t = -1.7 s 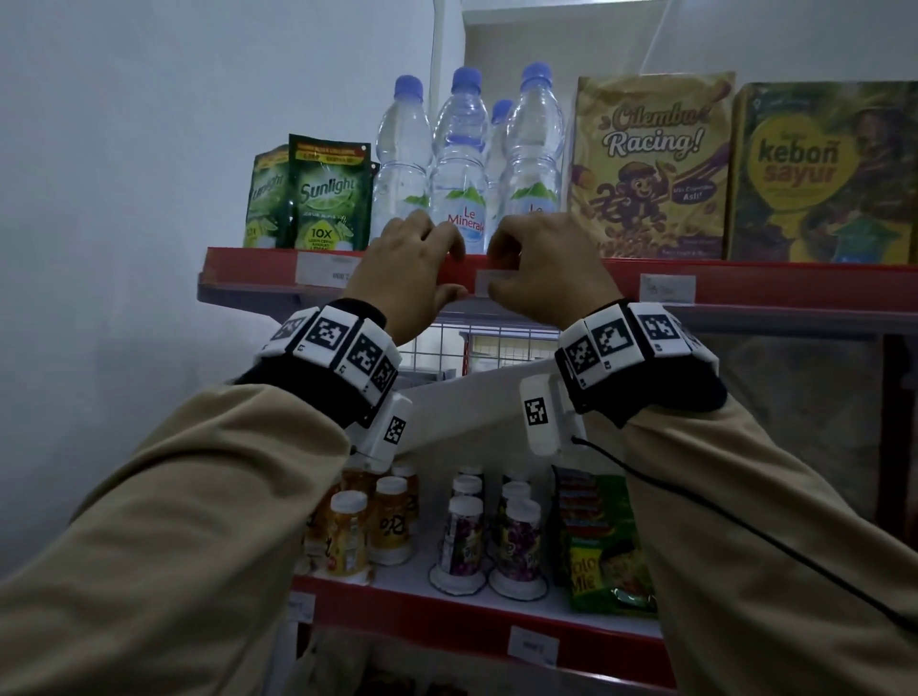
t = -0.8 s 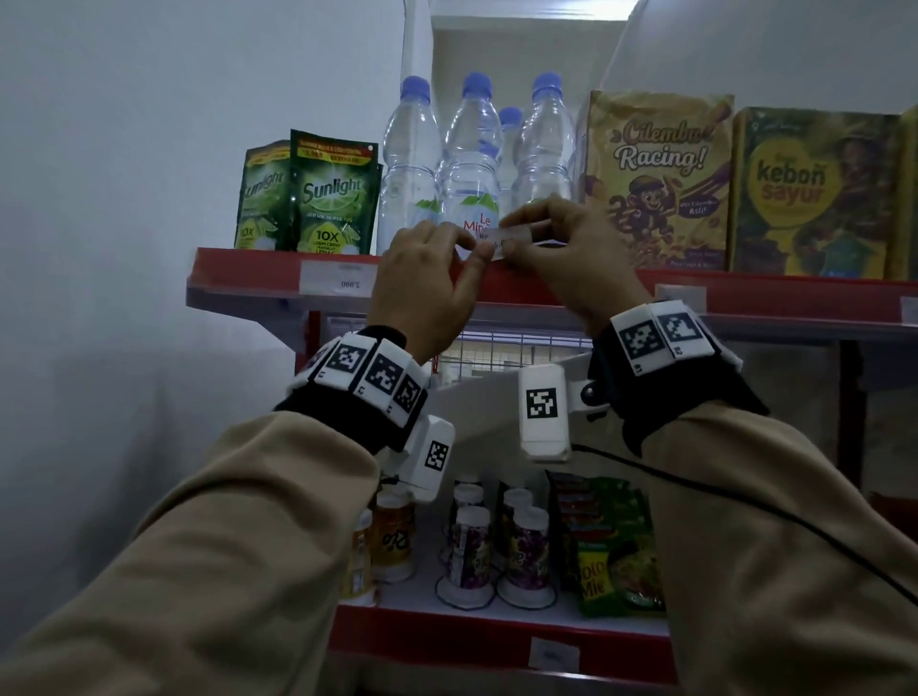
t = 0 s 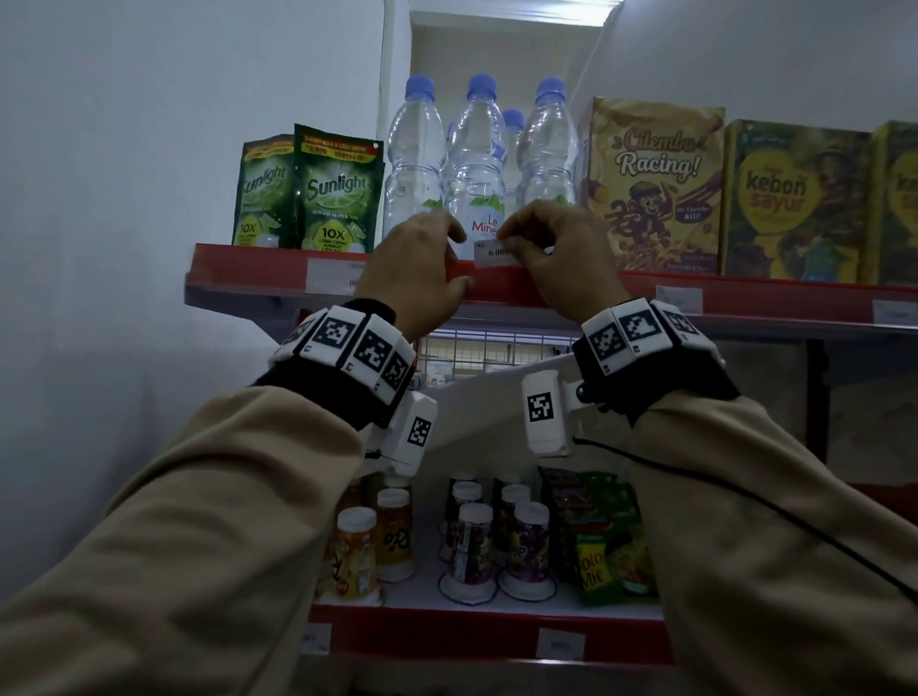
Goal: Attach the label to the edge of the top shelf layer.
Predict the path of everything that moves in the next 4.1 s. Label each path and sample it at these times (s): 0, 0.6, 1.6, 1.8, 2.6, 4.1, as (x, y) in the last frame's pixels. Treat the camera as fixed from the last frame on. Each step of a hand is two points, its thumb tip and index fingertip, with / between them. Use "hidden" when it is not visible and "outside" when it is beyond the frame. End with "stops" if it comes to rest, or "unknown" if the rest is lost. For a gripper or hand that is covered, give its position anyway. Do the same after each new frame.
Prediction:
small white price label 4.000: (496, 253) (492, 279) (483, 289) stops
wide white price label: (337, 277) (337, 277) (337, 277) (337, 277) (352, 278) (370, 224)
left hand: (473, 276)/(463, 236) (475, 253)/(466, 253) (467, 248)/(461, 251) (457, 248)/(455, 247) (331, 288)/(323, 242) (321, 235)/(314, 226)
right hand: (508, 238)/(501, 233) (499, 270)/(499, 265) (500, 272)/(492, 259) (479, 281)/(480, 264) (354, 282)/(362, 253) (358, 233)/(359, 199)

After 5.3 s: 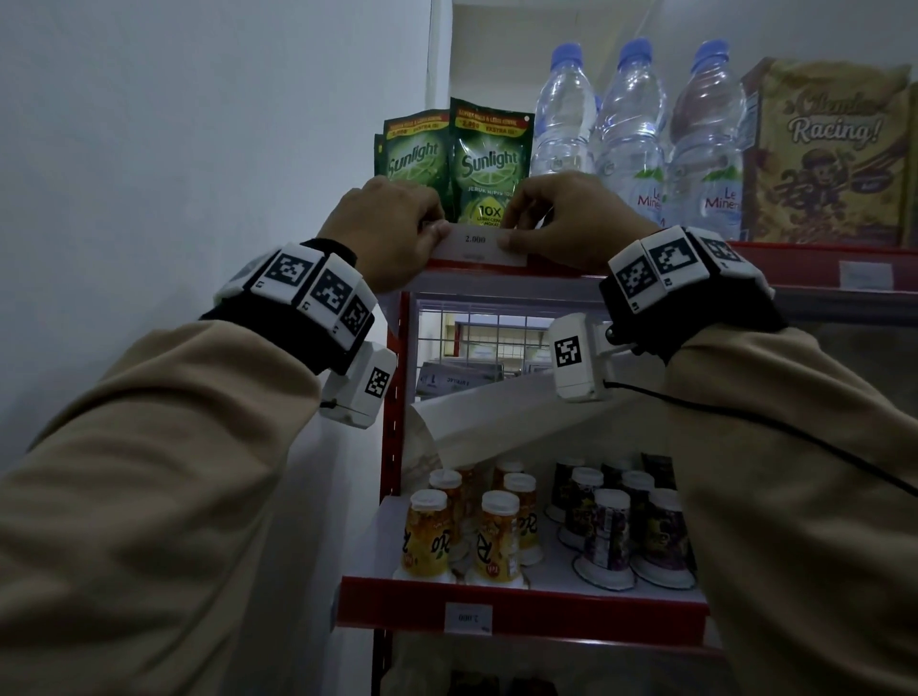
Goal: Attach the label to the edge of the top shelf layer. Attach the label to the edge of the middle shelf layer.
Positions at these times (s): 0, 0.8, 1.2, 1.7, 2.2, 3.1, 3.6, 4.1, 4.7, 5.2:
small white price label 1.000: (468, 619) (468, 619) (468, 619) (468, 619) (468, 619) (463, 618) (452, 608) (457, 597) (463, 609) (469, 621)
left hand: (448, 217)/(436, 219) (438, 221)/(428, 217) (434, 256)/(425, 222) (437, 420)/(428, 384) (406, 656)/(357, 578) (427, 614)/(429, 615) (429, 622)/(424, 615) (438, 595)/(436, 587) (439, 608)/(438, 589) (440, 601)/(436, 595)
right hand: (501, 239)/(505, 228) (509, 248)/(514, 229) (516, 263)/(525, 244) (512, 448)/(514, 438) (508, 676)/(500, 597) (485, 642)/(471, 600) (470, 606)/(467, 598) (471, 596)/(461, 587) (479, 599)/(469, 590) (489, 613)/(489, 599)

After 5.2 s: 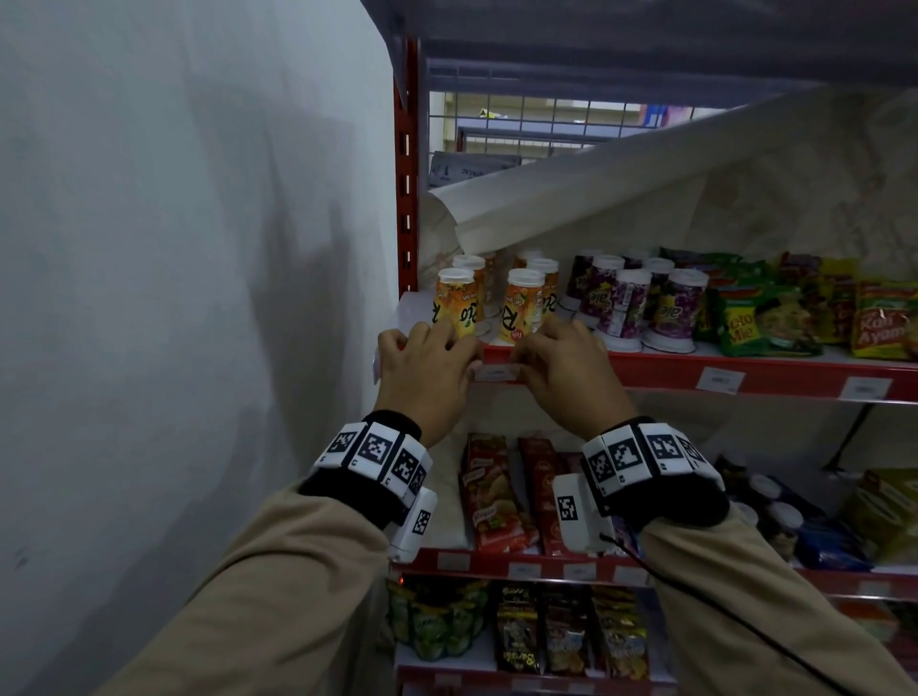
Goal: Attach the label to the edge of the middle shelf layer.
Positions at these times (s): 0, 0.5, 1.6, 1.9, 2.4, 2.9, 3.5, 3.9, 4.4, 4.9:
small white price label 1.000: (720, 380) (720, 380) (720, 380) (718, 382) (707, 383) (721, 369) (699, 367) (685, 355) (678, 378) (676, 382)
left hand: (472, 355)/(468, 353) (473, 358)/(470, 350) (679, 374)/(685, 350) (685, 372)/(680, 365) (696, 385)/(688, 371) (697, 382)/(687, 369) (689, 364)/(678, 358) (677, 371)/(664, 348) (673, 367)/(658, 363) (670, 364)/(654, 364)
right hand: (515, 365)/(514, 356) (526, 370)/(527, 355) (726, 389)/(732, 371) (721, 387)/(715, 366) (723, 385)/(717, 371) (739, 362)/(734, 357) (724, 363)/(718, 358) (716, 356)/(709, 355) (710, 374)/(705, 369) (707, 374)/(705, 371)

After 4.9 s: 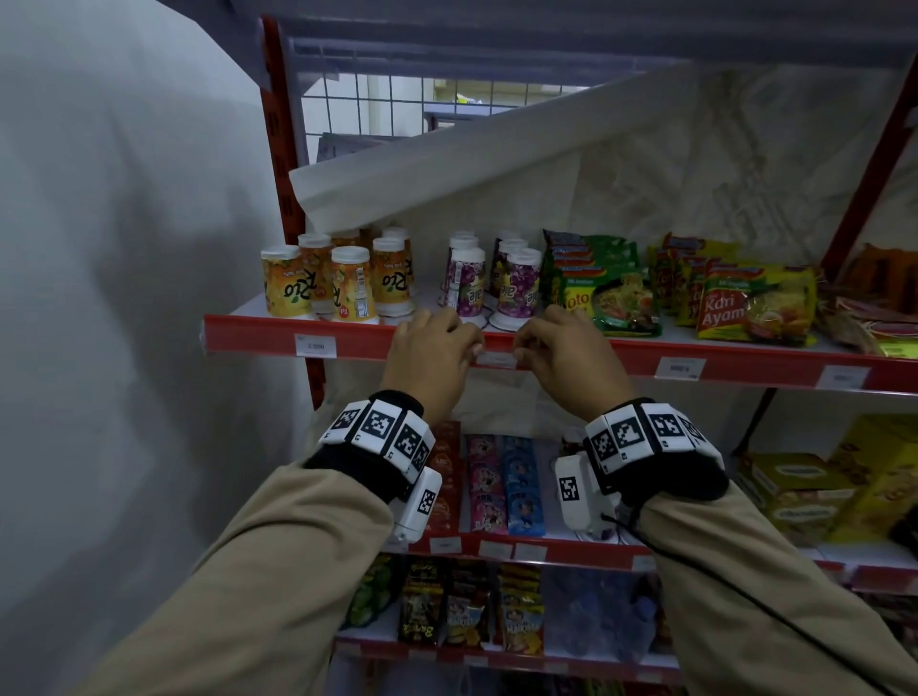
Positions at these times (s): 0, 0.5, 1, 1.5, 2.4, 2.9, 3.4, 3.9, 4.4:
small white price label 3.000: (680, 369) (680, 369) (680, 369) (675, 368) (680, 341) (657, 334) (640, 355) (638, 366) (638, 368)
left hand: (474, 340)/(470, 341) (473, 343)/(466, 341) (587, 364)/(584, 334) (640, 361)/(634, 352) (655, 345)/(635, 339) (627, 354)/(617, 344) (618, 350)/(607, 347) (621, 351)/(604, 353) (619, 352)/(603, 353)
right hand: (516, 351)/(518, 349) (544, 362)/(557, 349) (667, 372)/(684, 354) (675, 373)/(682, 360) (681, 345)/(689, 326) (672, 327)/(667, 326) (656, 358)/(657, 349) (657, 362)/(653, 356) (662, 366)/(665, 355)

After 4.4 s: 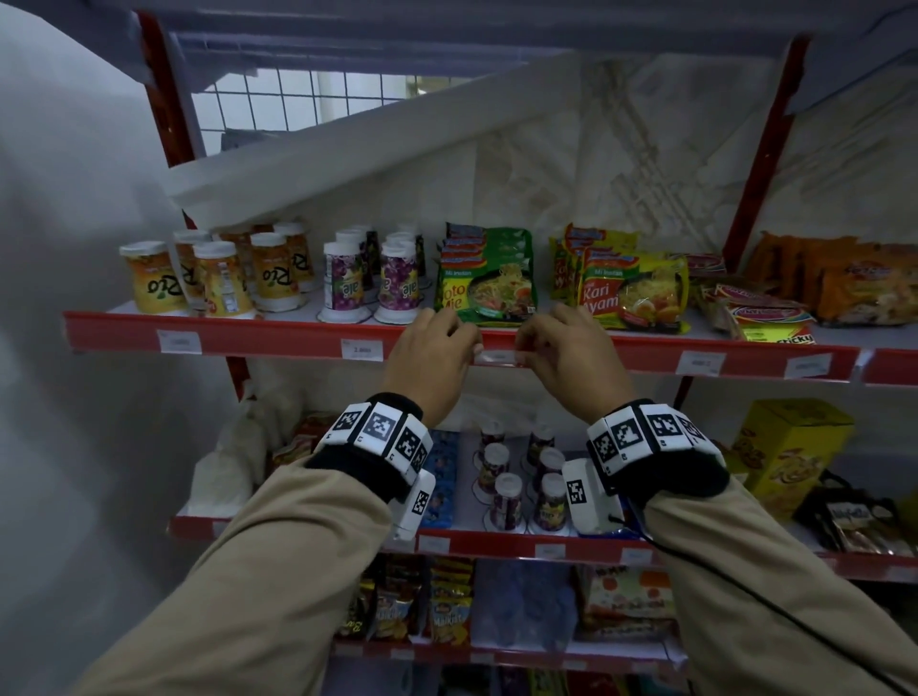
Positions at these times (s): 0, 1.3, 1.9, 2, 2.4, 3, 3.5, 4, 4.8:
small white price label: (700, 363) (700, 363) (696, 365) (701, 365) (696, 333) (699, 324) (667, 351) (661, 362) (656, 361)
left hand: (474, 341)/(465, 343) (655, 373)/(655, 344) (654, 365)/(655, 351) (657, 364)/(657, 351) (681, 348)/(655, 340) (657, 353)/(652, 342) (654, 350)/(643, 344) (650, 351)/(636, 351) (645, 348)/(636, 349)
right hand: (521, 355)/(524, 344) (707, 375)/(709, 352) (699, 369)/(695, 358) (698, 365)/(698, 356) (712, 329)/(721, 299) (730, 318)/(727, 312) (696, 348)/(687, 342) (685, 356)/(681, 348) (684, 356)/(679, 352)

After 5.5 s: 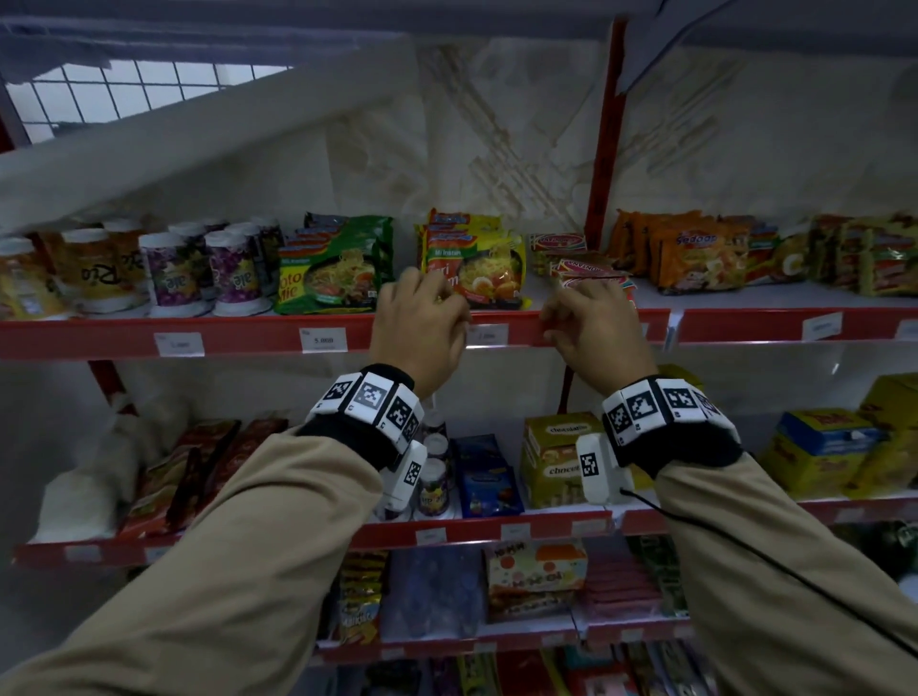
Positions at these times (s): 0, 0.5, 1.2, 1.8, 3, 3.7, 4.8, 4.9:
small white price label 10.000: (643, 332) (643, 332) (644, 328) (626, 300) (630, 330) stops
left hand: (461, 321)/(455, 318) (578, 345)/(581, 305) (591, 327)/(587, 317) (597, 302)/(582, 301) (599, 322)/(595, 317) (599, 318)/(588, 317) (712, 366)/(682, 315) (734, 373)/(699, 317)
right hand: (552, 336)/(549, 320) (619, 334)/(629, 318) (623, 328)/(624, 323) (619, 303)/(621, 288) (644, 329)/(632, 321) (646, 330)/(646, 321) (738, 341)/(749, 333) (755, 341)/(765, 334)

